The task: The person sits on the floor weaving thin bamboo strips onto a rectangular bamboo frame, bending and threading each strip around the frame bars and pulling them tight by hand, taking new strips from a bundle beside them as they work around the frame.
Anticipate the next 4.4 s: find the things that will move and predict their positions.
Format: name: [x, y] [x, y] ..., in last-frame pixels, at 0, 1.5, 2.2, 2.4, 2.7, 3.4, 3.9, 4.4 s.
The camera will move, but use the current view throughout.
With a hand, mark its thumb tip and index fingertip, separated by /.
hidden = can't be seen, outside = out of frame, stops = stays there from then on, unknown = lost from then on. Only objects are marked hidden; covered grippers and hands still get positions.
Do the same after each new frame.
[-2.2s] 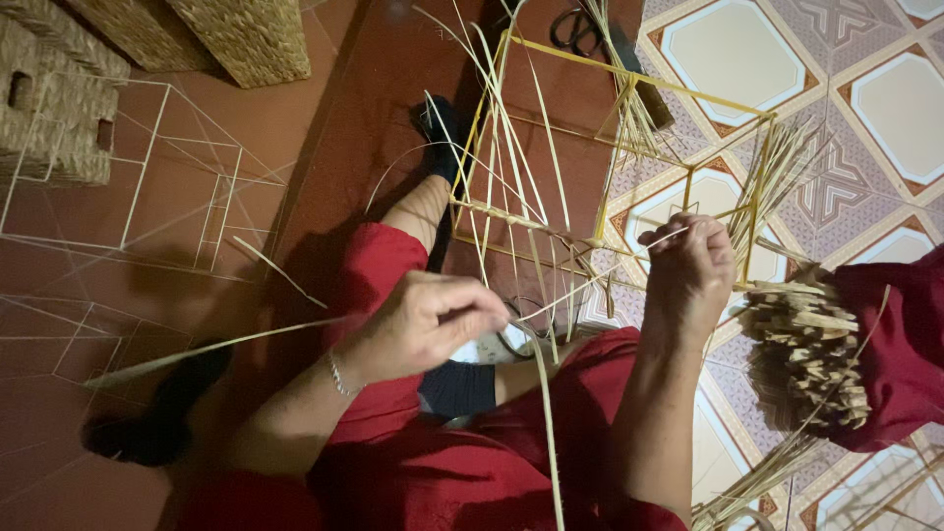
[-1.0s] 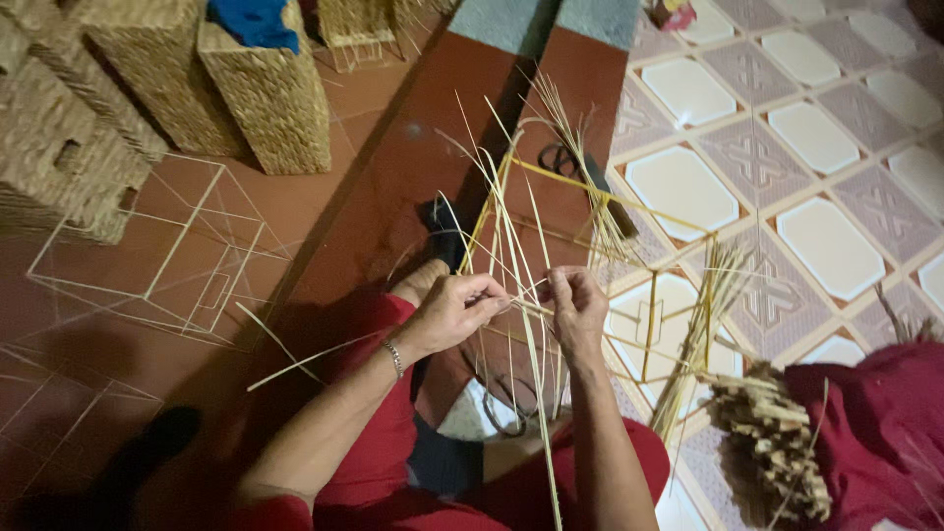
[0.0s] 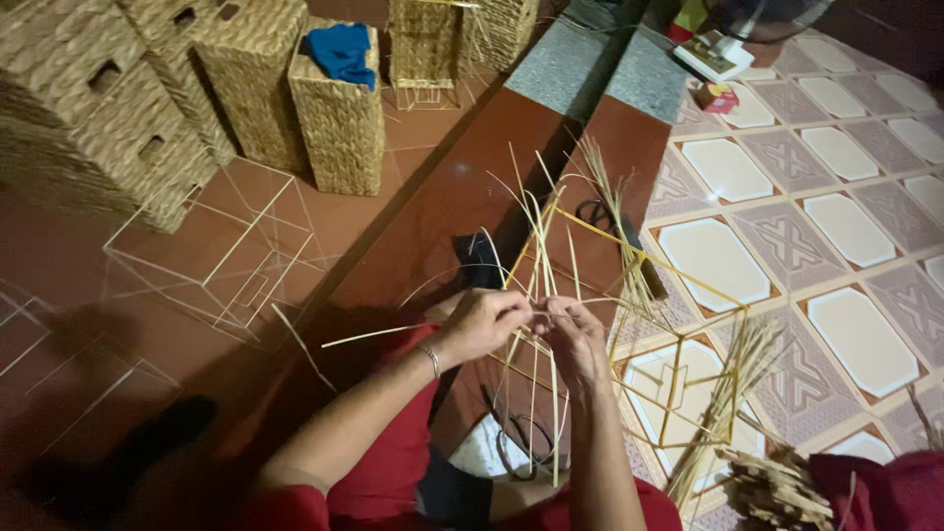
thin pale bamboo strip: [531, 313] [514, 472] [506, 397] [516, 433] [522, 420] [508, 487] outside outside
left hand: [528, 312]/[527, 317] [493, 465]/[490, 454] [484, 402]/[477, 396] [490, 411]/[477, 406] [493, 389]/[498, 387] [492, 431]/[497, 420] [505, 475]/[513, 383] outside
right hand: [552, 302]/[543, 298] [606, 362]/[599, 367] [576, 373]/[551, 371] [518, 407]/[512, 406] [536, 368]/[531, 371] [646, 392]/[636, 396] outside outside

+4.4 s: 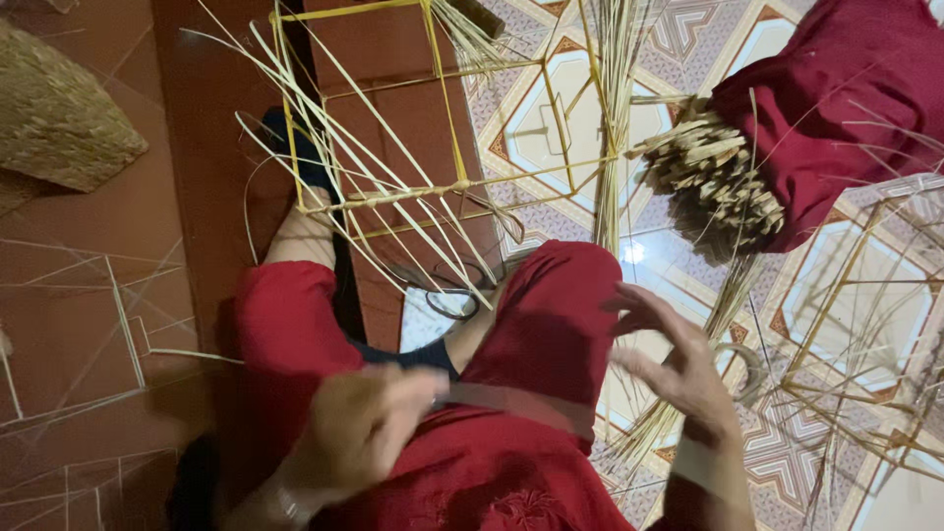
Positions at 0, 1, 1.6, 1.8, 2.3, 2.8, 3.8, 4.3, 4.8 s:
thin pale bamboo strip: [509, 401] [524, 287] [513, 258] [516, 262] [393, 262] [252, 126] [471, 112] [468, 116] [467, 118]
left hand: [421, 402]/[428, 386] [372, 371]/[378, 362] [342, 365]/[352, 361] [346, 363]/[354, 358] [310, 349]/[318, 344] [317, 168]/[321, 168] [485, 164]/[473, 173] [476, 177]/[472, 162] [477, 175]/[468, 168]
right hand: [611, 353]/[624, 287] [626, 221]/[607, 218] [612, 225]/[608, 186] [539, 274]/[528, 232] [635, 230]/[629, 241] [497, 228]/[503, 200] [516, 238]/[515, 243] [526, 235]/[517, 227] [528, 252]/[518, 252]

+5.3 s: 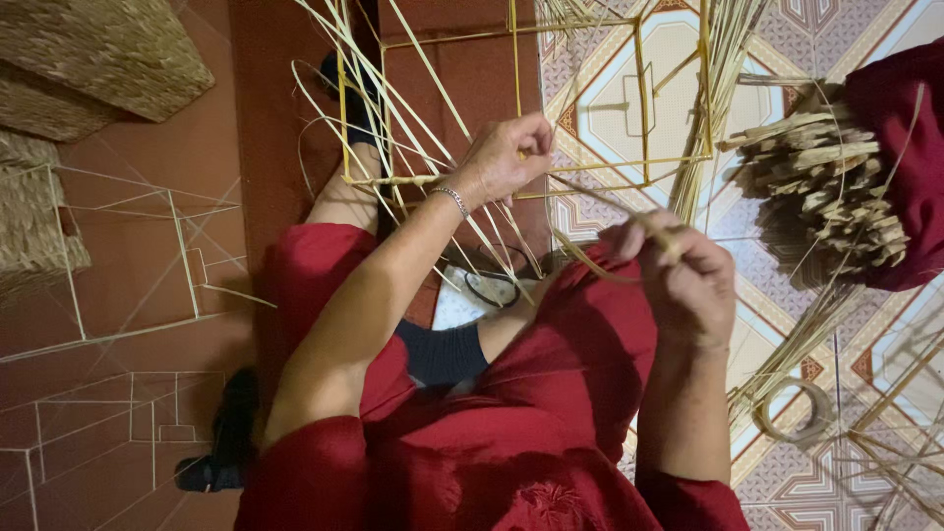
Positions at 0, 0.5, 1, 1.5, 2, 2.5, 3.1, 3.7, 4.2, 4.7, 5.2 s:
thin pale bamboo strip: [540, 86] [538, 92] [539, 94] [543, 86] [543, 85] [548, 84] [543, 72] [575, 60] [566, 67] [575, 65] [568, 59]
flat brown binding strip: [656, 233] [756, 100] [632, 107] [602, 163] [602, 163] [602, 163] [607, 204] [731, 139] [638, 92] [563, 216] [670, 108]
left hand: [547, 160]/[541, 152] [545, 168]/[547, 144] [554, 170]/[563, 156] [558, 162]/[556, 162] [550, 162]/[553, 163] [551, 158]/[559, 144] [546, 171]/[557, 145] [551, 174]/[557, 145] [562, 173]/[578, 164] [547, 175]/[561, 149] [554, 172]/[555, 153]
right hand: [672, 272]/[652, 262] [822, 69]/[761, 49] [683, 47]/[675, 70] [550, 205]/[552, 199] [539, 207]/[547, 197] [537, 217]/[541, 224] [674, 176]/[641, 195] [814, 90]/[772, 102] [695, 59]/[687, 96] [580, 222]/[577, 224] [733, 71]/[693, 82]

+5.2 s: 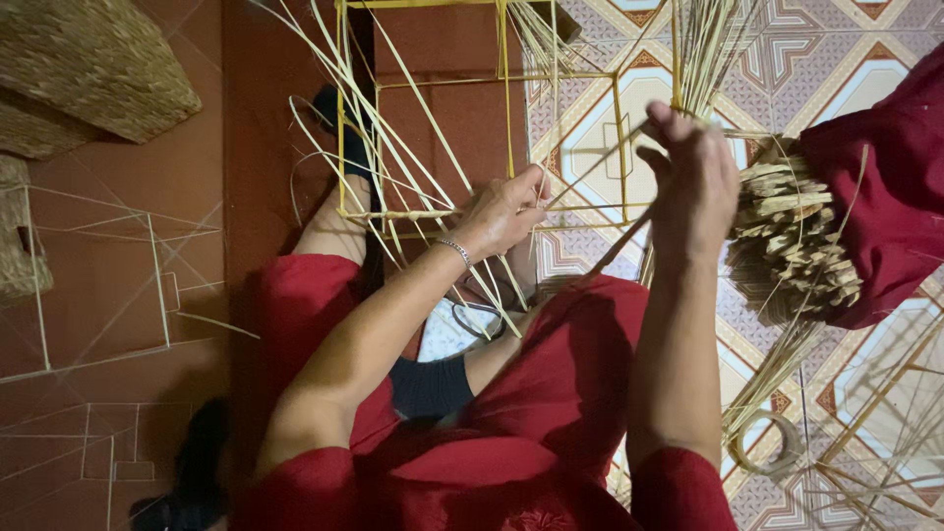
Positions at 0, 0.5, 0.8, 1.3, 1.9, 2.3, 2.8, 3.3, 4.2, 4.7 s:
yellow rectangular frame: [510, 115] [509, 117] [510, 117] [509, 117] [511, 115] [508, 120] [509, 119] [508, 117] [514, 140] [518, 140]
thin pale bamboo strip: [556, 111] [555, 115] [553, 115] [545, 111] [557, 111] [542, 120] [570, 116] [541, 114] [539, 150] [539, 150]
flat brown binding strip: [656, 170] [603, 154] [556, 167] [634, 215] [612, 135] [575, 176] [580, 175] [558, 244] [562, 269] [562, 269]
thin pale bamboo strip: hidden hidden hidden hidden hidden hidden hidden hidden [672, 280] [674, 299]
left hand: [542, 212]/[543, 194] [546, 217]/[553, 221] [549, 222]/[550, 217] [547, 215]/[543, 198] [550, 219]/[560, 219] [543, 226]/[552, 212] [543, 222]/[549, 197] [537, 216]/[535, 187] [529, 215]/[549, 216] [533, 220]/[549, 218]
right hand: [704, 133]/[669, 139] [664, 110]/[653, 144] [563, 235]/[566, 216] [686, 188]/[655, 198] [651, 94]/[652, 142] [570, 219]/[589, 186] [566, 206]/[572, 195] [556, 260]/[555, 265] [678, 286]/[686, 286] [681, 292]/[676, 298]

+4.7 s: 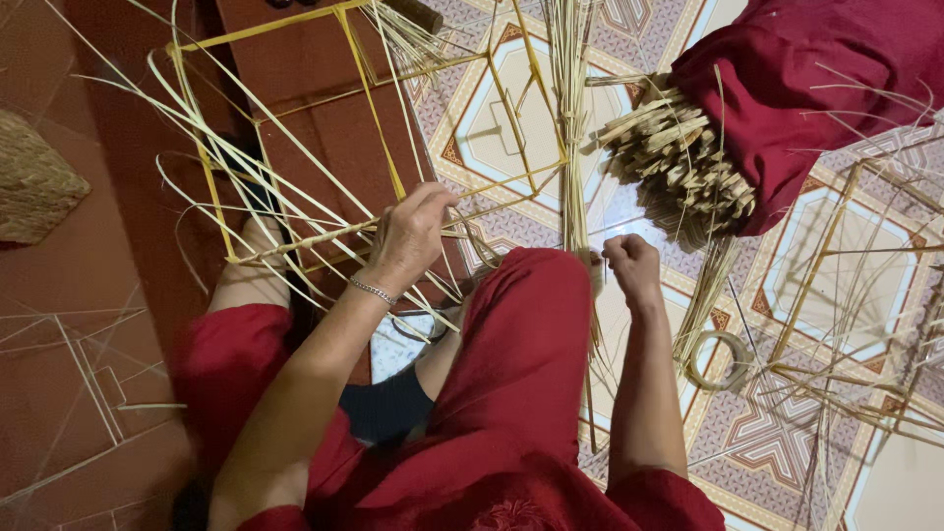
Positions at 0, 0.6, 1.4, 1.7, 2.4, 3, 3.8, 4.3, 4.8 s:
flat brown binding strip: [475, 239] [475, 239] [475, 239] [475, 239] [475, 239] [475, 239] [475, 239] [475, 239] [459, 225]
thin pale bamboo strip: [602, 243] [537, 270] [532, 258] [539, 265] [538, 272] [487, 220] [417, 144] [364, 126] [388, 74]
thin pale bamboo strip: hidden hidden [699, 311] [701, 238] [552, 250] [494, 220] [423, 143] [374, 125] [398, 73]
left hand: [438, 204]/[452, 198] [527, 287]/[536, 276] [517, 325]/[524, 320] [529, 314]/[537, 305] [533, 307]/[535, 306] [504, 247]/[503, 249] [455, 209]/[459, 205] [404, 190]/[408, 197] [418, 113]/[424, 124]
right hand: [605, 235]/[603, 242] [526, 353]/[522, 353] [670, 329]/[671, 327] [677, 280]/[674, 282] [596, 154]/[595, 164] [517, 329]/[500, 316] [489, 321]/[482, 320] [495, 274]/[490, 260] [463, 223]/[462, 228]

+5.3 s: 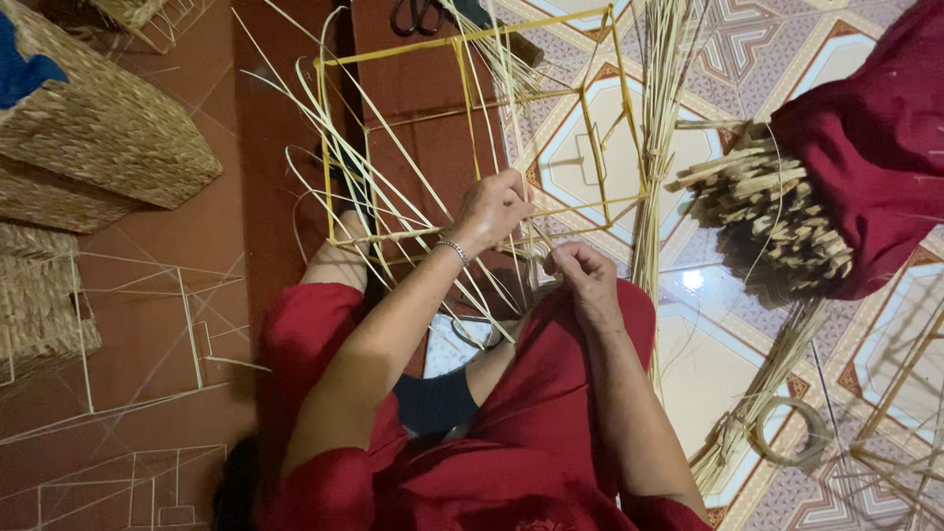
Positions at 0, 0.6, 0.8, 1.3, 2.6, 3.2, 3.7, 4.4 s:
flat brown binding strip: [549, 251] [554, 250] [558, 247] [604, 219] hidden [548, 177] [548, 177] [605, 164]
thin pale bamboo strip: [512, 125] [510, 131] [513, 130] [510, 138] [525, 150] [524, 147] [518, 140] [537, 138]
thin pale bamboo strip: [518, 125] [515, 131] [519, 129] [517, 137] [530, 150] [529, 147] [524, 140] [547, 137]
left hand: [532, 204]/[524, 201] [532, 191]/[524, 199] [533, 195]/[524, 204] [531, 215]/[529, 207] [539, 215]/[538, 220] [541, 215]/[543, 213] [541, 210]/[555, 198] [544, 222]/[545, 207]
right hand: [556, 249]/[550, 260] [568, 246]/[560, 257] [571, 245]/[563, 252] [637, 198]/[623, 215] [530, 260]/[535, 255] [528, 254]/[537, 255] [542, 254]/[538, 263] [663, 90]/[622, 104]

